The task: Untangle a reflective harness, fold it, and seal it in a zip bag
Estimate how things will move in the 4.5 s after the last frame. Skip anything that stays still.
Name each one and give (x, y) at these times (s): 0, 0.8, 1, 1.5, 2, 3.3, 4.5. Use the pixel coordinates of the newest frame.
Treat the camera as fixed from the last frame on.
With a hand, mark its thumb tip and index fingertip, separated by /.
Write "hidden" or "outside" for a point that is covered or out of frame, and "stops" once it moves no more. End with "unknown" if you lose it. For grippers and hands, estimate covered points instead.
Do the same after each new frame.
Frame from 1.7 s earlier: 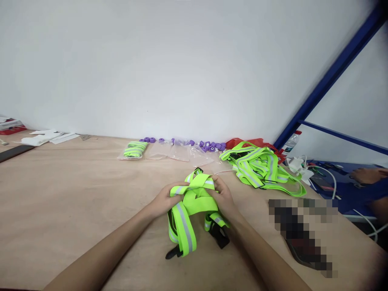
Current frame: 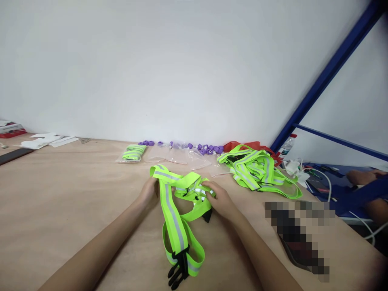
neon green reflective harness: (179, 209) (179, 204) (179, 203) (175, 197) (183, 192) (192, 199) (192, 188)
left hand: (164, 174)/(169, 175) (173, 182)/(171, 166) (181, 191)/(179, 171) (149, 162)/(151, 159) (152, 173)/(156, 171) (173, 182)/(181, 179) (151, 165)/(159, 170)
right hand: (208, 192)/(200, 184) (179, 225)/(180, 199) (175, 228)/(175, 194) (190, 213)/(182, 200) (207, 199)/(194, 189) (195, 196)/(198, 199) unknown

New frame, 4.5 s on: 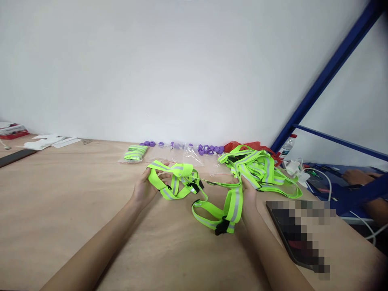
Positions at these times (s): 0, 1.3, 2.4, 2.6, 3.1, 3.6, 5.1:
neon green reflective harness: (194, 188) (192, 207) (192, 195) (193, 192) (203, 167) (203, 182) (196, 156)
left hand: (154, 165)/(161, 171) (187, 209)/(175, 214) (180, 185)/(183, 182) (178, 169)/(179, 159) (211, 146)/(205, 116) (221, 149)/(236, 126) (149, 118)/(148, 99)

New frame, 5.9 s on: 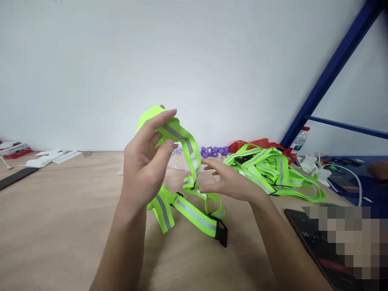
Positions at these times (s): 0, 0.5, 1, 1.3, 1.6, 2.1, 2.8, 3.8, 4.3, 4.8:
neon green reflective harness: (185, 182) (189, 184) (201, 188) (208, 186) (208, 200) (204, 210) (200, 220) (193, 206) (184, 187) (216, 190)
left hand: (175, 139)/(181, 113) (181, 142)/(188, 116) (180, 155)/(181, 135) (184, 155)/(183, 158) (187, 170)/(187, 169) (192, 191)/(179, 193) (196, 194)/(194, 190) (166, 150)/(173, 144) (124, 129)/(128, 119) (142, 167)/(166, 138)
right hand: (199, 189)/(195, 164) (191, 193)/(190, 188) (269, 148)/(253, 148) (268, 150)/(251, 154) (223, 176)/(232, 188) (218, 183)/(218, 183) (205, 195)/(203, 191) (198, 197)/(205, 203) (241, 198)/(239, 192) (356, 127)/(333, 120)

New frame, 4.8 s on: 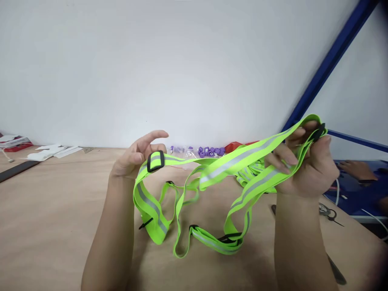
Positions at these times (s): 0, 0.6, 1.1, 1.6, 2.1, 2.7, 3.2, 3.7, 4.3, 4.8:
neon green reflective harness: (206, 178) (209, 176) (202, 182) (193, 175) (197, 178) (202, 175) (191, 177) (180, 177) (185, 177) (191, 180)
left hand: (147, 157)/(167, 135) (176, 153)/(176, 157) (173, 132)/(167, 124) (143, 124)/(132, 118) (179, 142)/(174, 130) (157, 140)/(163, 137) (132, 152)/(137, 179) (128, 116)/(139, 124) (155, 132)/(149, 134) (153, 148)/(160, 141)
right hand: (315, 130)/(299, 125) (324, 137)/(306, 134) (237, 152)/(232, 151) (219, 177)/(218, 157) (239, 144)/(232, 138) (266, 131)/(243, 142) (248, 142)/(245, 151) unknown

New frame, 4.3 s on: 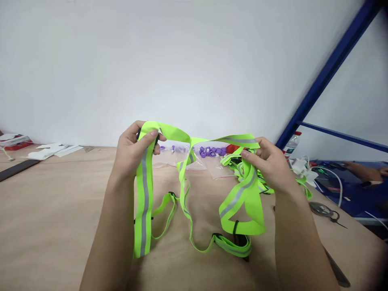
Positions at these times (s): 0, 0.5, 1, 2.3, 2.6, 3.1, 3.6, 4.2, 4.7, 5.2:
neon green reflective harness: (191, 178) (196, 181) (187, 179) (167, 216) (174, 205) (177, 193) (205, 185) (213, 182) (217, 197) (198, 211)
left hand: (161, 132)/(155, 134) (159, 148)/(165, 141) (113, 134)/(127, 109) (152, 126)/(151, 107) (110, 119)/(96, 105) (125, 129)/(115, 115) (129, 120)/(128, 117) (152, 138)/(148, 118) (130, 128)/(134, 115) (171, 173)/(169, 170)
right hand: (238, 152)/(243, 149) (250, 154)/(252, 145) (320, 182)/(290, 156) unknown

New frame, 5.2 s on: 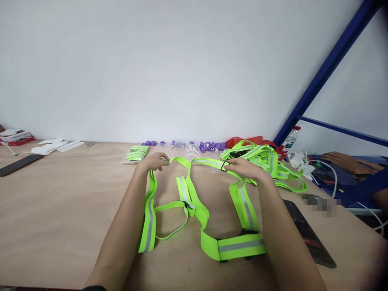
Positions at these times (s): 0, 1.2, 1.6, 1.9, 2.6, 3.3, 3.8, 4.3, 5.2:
neon green reflective harness: (197, 202) (198, 205) (199, 204) (203, 199) (205, 194) (207, 190) (205, 188) (207, 185) (199, 187)
left hand: (171, 166)/(169, 163) (191, 178)/(185, 180) (195, 181)/(186, 182) (200, 177)/(194, 177) (188, 170)/(192, 174) (188, 173)/(190, 173) (200, 172)/(198, 170) (199, 157)/(201, 161) (179, 151)/(181, 134)
right hand: (223, 167)/(230, 171) (197, 177)/(207, 183) (200, 177)/(206, 179) (202, 166)/(205, 171) (216, 156)/(217, 159) (219, 148)/(219, 149) (227, 142)/(227, 144) (229, 141)/(227, 143) (229, 144)/(229, 140)

